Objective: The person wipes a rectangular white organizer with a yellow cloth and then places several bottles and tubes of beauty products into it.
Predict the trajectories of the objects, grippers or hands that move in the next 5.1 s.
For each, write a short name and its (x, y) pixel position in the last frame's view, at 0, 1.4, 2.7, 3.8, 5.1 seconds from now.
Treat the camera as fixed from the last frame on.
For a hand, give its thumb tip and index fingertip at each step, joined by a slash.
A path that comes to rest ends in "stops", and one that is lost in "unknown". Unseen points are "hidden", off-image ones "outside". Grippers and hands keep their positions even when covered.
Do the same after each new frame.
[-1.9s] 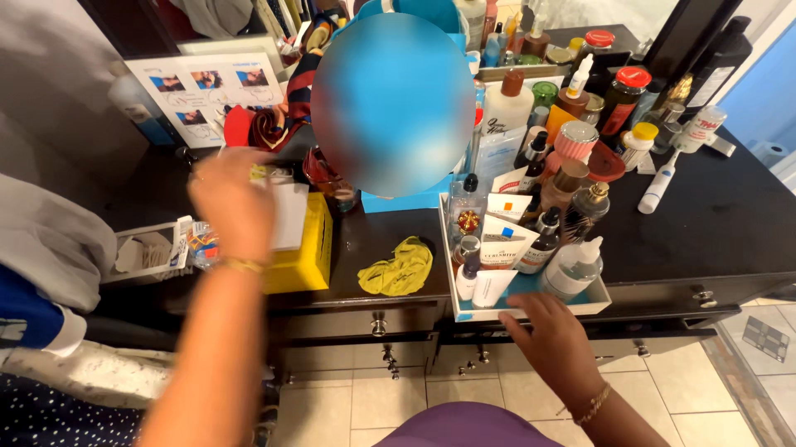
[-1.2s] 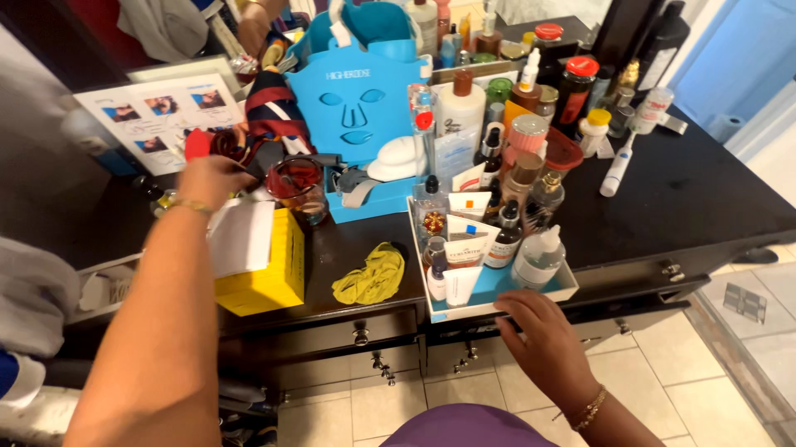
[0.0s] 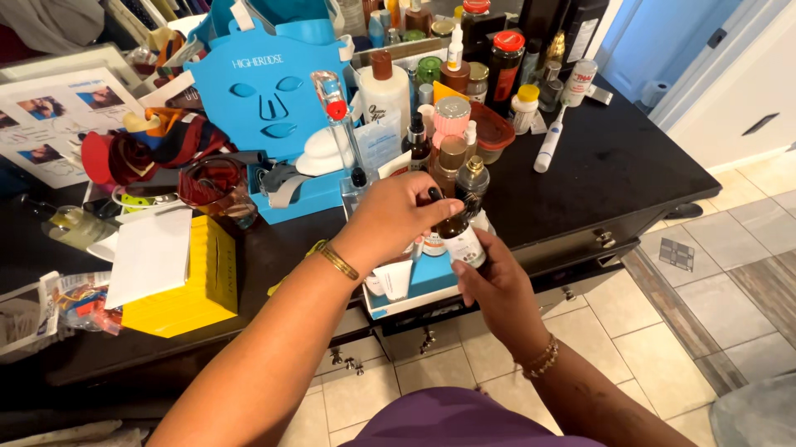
brown dropper bottle with white label: (460, 238) (457, 232) (431, 257) (411, 264) (411, 264)
cream tube with brown lettering: hidden hidden (401, 234) (393, 245) (382, 257)
left hand: (456, 206)/(435, 210) (446, 178)/(435, 200) (432, 217)/(390, 225) (388, 273)/(378, 264) (410, 298)/(385, 254)
right hand: (456, 266)/(461, 236) (444, 249)/(455, 217) (421, 273)/(432, 241) (434, 277)/(431, 266) (430, 297)/(423, 280)

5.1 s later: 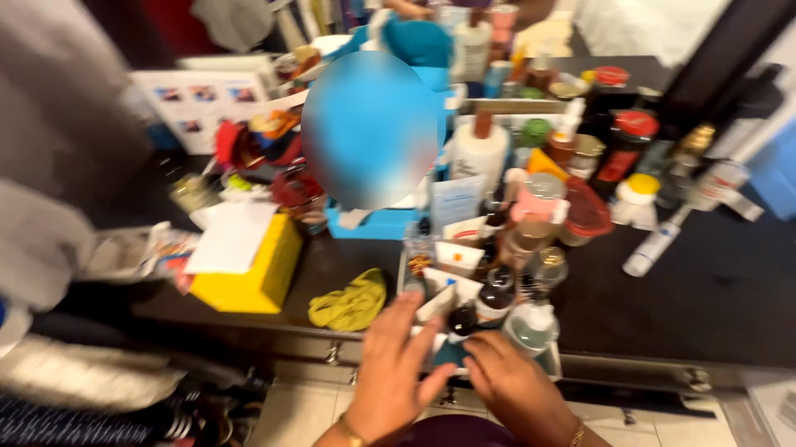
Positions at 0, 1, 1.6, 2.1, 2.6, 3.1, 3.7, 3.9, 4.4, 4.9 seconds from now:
multicolored patterned scarf: (271, 139) (290, 59) (501, 80) (504, 104) stops
dark gray paddle hairbrush: hidden (280, 156) (280, 156) (280, 156) (280, 156) (280, 156) (286, 162) (294, 165) (267, 78) (291, 78)
left hand: (448, 362)/(436, 312) (289, 80)/(270, 78) (444, 64)/(427, 58) (380, 114)/(367, 101) (308, 214)/(306, 200) (281, 192)/(284, 193) (251, 171)/(272, 128) (257, 182)/(286, 133) (199, 80)/(212, 44) (226, 91)/(205, 25)
right hand: (471, 365)/(469, 345) (544, 389)/(544, 373) (547, 386)/(546, 372) (544, 384)/(540, 372) (498, 358)/(495, 344) (452, 333)/(448, 320) (335, 283)/(333, 255) (285, 223)/(290, 203) (303, 128)/(313, 94) (258, 136)/(268, 134)

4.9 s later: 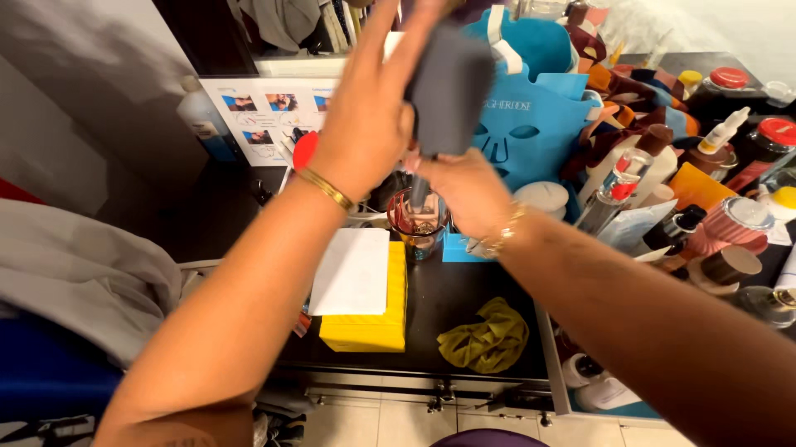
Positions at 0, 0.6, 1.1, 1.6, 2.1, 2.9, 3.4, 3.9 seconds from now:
dark gray paddle hairbrush: (448, 89) (431, 124) (573, 49) outside outside (777, 202) stops
red-tinted glass cup: (419, 221) (429, 205) (510, 158) outside outside (758, 282) (758, 282) hidden
round red container: (306, 151) (306, 151) (306, 151) (306, 151) (306, 151) (306, 151) (306, 151) (325, 157)
left hand: (399, 109)/(424, 29) (441, 224)/(427, 170) (560, 209)/(521, 41) outside outside outside (405, 217)/(390, 196) (341, 172)/(320, 126)
right hand: (410, 160)/(412, 157) (426, 185)/(427, 178) (549, 135)/(532, 135) outside outside outside outside unknown

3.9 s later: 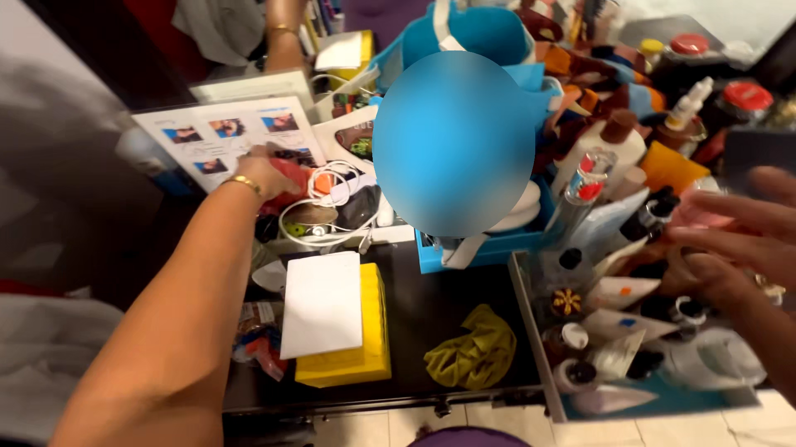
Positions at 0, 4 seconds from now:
round red container: (286, 180) outside
left hand: (303, 196)/(273, 150) (405, 239)/(404, 206)

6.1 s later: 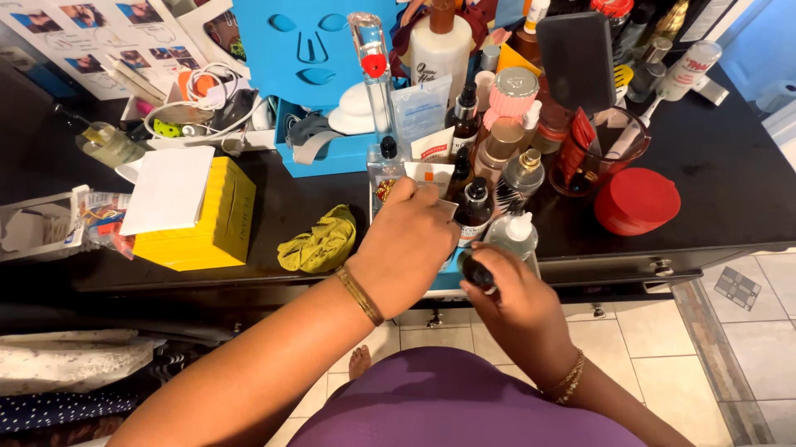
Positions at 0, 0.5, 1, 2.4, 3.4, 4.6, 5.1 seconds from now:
dark dropper bottle with green label: (478, 271) (462, 253) (456, 255) (434, 242) (438, 251) stops
yellow oil bottle with black pump: (106, 142) (106, 142) (106, 142) (106, 142) (106, 36) (486, 248) (489, 259)
left hand: (441, 242)/(440, 244) (441, 269)/(455, 245) (428, 285)/(438, 259) (256, 179)/(236, 158) (85, 28)/outside (482, 240)/(503, 209) (482, 269)/(507, 224)
right hand: (466, 286)/(481, 251) (462, 262)/(466, 243) (445, 262)/(452, 237) (443, 243)/(441, 221) (536, 266)/(539, 256) (478, 286)/(513, 244) (491, 290)/(524, 267)

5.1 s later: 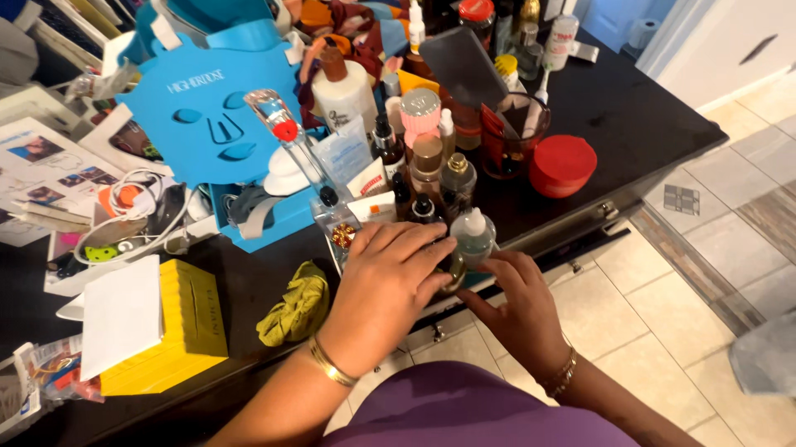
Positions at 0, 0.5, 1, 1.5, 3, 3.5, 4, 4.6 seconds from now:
white rectangular organizer with blue base: (404, 236) (404, 236) (404, 236) (409, 250) (226, 322) outside outside outside
left hand: (443, 282)/(448, 234) (448, 275)/(444, 240) (444, 304)/(438, 251) (356, 327)/(355, 359) outside/(95, 395) outside outside outside
right hand: (463, 295)/(483, 263) (452, 291)/(467, 262) (471, 289)/(479, 260) (490, 272)/(481, 246) (361, 304)/(311, 259) (67, 310)/(54, 230) outside outside

